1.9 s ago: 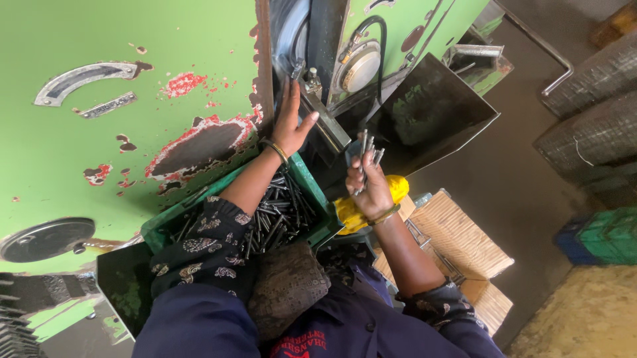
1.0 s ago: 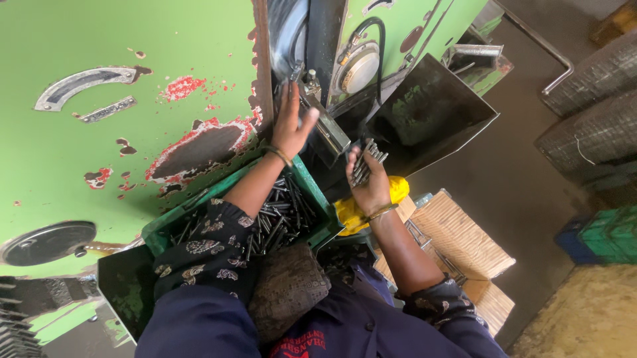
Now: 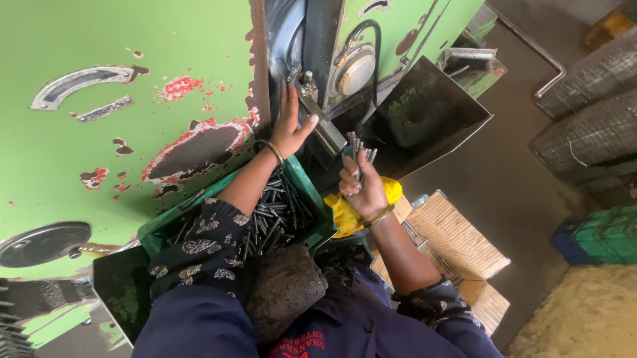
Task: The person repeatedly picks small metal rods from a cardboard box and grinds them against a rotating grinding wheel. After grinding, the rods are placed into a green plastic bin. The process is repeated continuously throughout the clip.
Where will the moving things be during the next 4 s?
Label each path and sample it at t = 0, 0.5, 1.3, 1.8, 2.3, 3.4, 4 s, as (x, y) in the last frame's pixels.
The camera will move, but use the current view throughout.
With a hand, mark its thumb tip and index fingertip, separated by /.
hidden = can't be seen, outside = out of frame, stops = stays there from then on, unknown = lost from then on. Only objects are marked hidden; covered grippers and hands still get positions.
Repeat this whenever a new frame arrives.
left hand: (318, 120)/(289, 81) (330, 144)/(287, 82) (324, 139)/(287, 83) (312, 119)/(289, 82) (323, 135)/(288, 83) (315, 123)/(288, 84) (326, 143)/(286, 84)
right hand: (365, 152)/(353, 157) (355, 154)/(345, 136) (362, 149)/(358, 138) (362, 149)/(357, 160) (354, 153)/(347, 156) (367, 150)/(357, 143) (355, 153)/(343, 141)

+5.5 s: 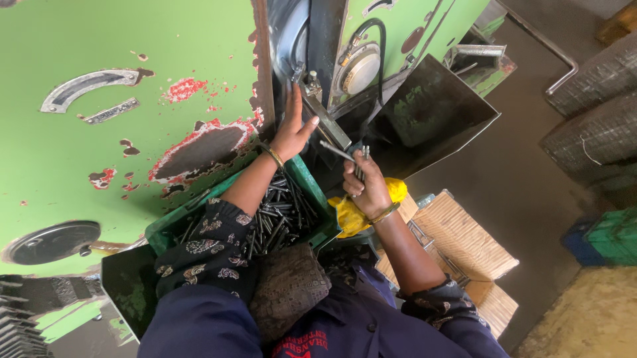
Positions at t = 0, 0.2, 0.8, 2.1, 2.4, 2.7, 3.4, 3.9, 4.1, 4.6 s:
left hand: (318, 119)/(293, 83) (327, 132)/(292, 84) (320, 117)/(292, 84) (327, 135)/(293, 85) (328, 139)/(292, 84) (315, 113)/(293, 83) (323, 129)/(293, 86) (321, 122)/(294, 83) (331, 145)/(293, 85) (314, 113)/(294, 83)
right hand: (361, 152)/(358, 160) (354, 158)/(352, 159) (362, 159)/(367, 145) (356, 160)/(348, 139) (363, 152)/(347, 143) (362, 159)/(361, 144) (372, 153)/(367, 148) (361, 160)/(353, 136) stops

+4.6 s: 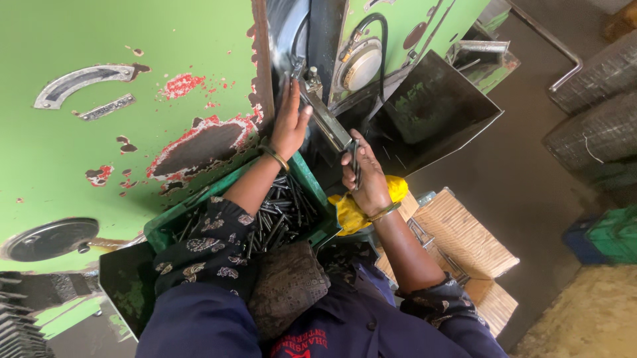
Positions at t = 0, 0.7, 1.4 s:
left hand: (313, 108)/(293, 77) (323, 125)/(293, 80) (329, 138)/(292, 81)
right hand: (363, 148)/(354, 133) (371, 147)/(355, 146) (359, 152)/(353, 154)

